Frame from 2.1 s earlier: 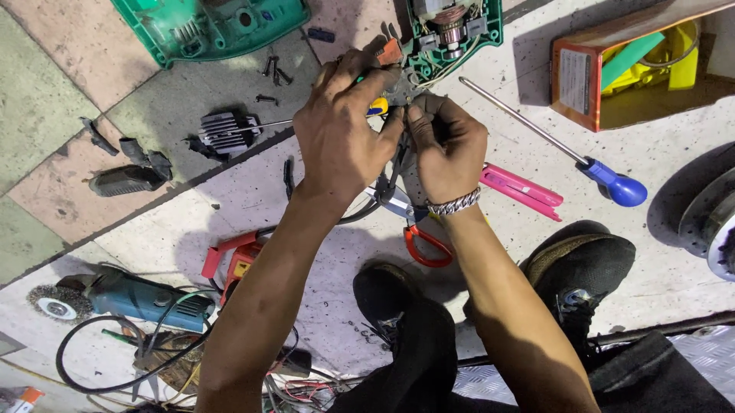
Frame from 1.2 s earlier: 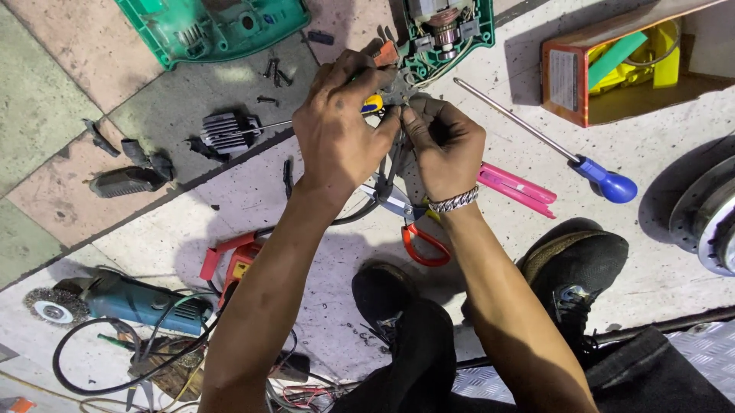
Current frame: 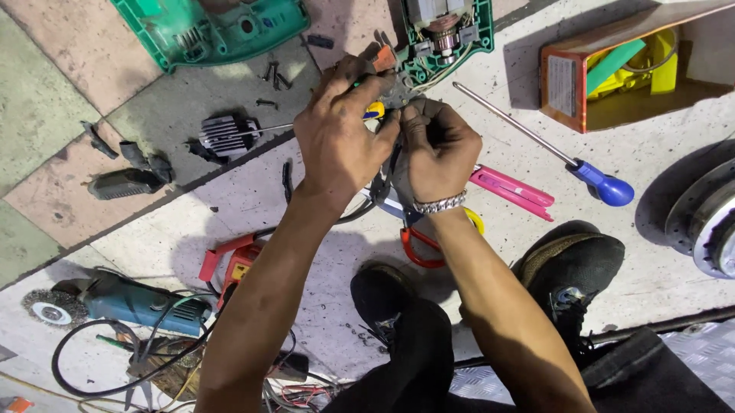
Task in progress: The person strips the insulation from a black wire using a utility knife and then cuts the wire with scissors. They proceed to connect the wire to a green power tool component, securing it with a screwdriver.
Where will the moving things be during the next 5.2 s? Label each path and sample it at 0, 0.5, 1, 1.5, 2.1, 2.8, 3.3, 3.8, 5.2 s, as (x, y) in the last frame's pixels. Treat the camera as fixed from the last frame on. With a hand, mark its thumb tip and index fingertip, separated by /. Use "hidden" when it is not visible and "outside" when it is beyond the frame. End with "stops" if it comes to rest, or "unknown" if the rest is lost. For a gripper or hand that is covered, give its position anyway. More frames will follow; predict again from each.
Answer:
yellow and blue handled screwdriver: (348, 116) (352, 129) (295, 71) (311, 73) (339, 114) (359, 205) (355, 187) (372, 169) hidden
black power cord: (373, 202) (372, 200) (371, 200) (368, 203) (370, 221) (381, 243) (381, 247) (379, 242) (379, 169)
left hand: (389, 116)/(375, 83) (392, 107)/(401, 82) (391, 102)/(396, 90) (392, 106)/(406, 72) (368, 102)/(369, 77) (390, 190)/(385, 192) (396, 185)/(390, 178) (403, 172)/(398, 168) (398, 96)/(402, 51)
right hand: (407, 113)/(408, 108) (405, 119)/(407, 108) (405, 122)/(405, 105) (403, 127)/(401, 108) (394, 151)/(396, 142) (391, 195)/(403, 199) (391, 192)/(402, 198) (399, 183)/(407, 185) (406, 103)/(411, 104)

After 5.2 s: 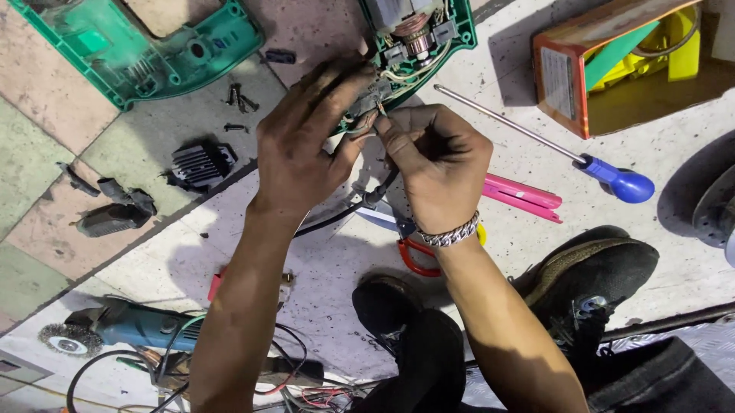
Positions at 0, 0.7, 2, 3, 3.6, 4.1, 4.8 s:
left hand: (373, 123)/(369, 75) (380, 132)/(374, 87) (376, 125)/(381, 86) (378, 121)/(387, 90) stops
right hand: (384, 128)/(389, 129) (386, 126)/(390, 130) (384, 124)/(392, 111) (390, 124)/(399, 120) (397, 123)/(401, 122) (389, 125)/(398, 119) (397, 119)/(403, 116)

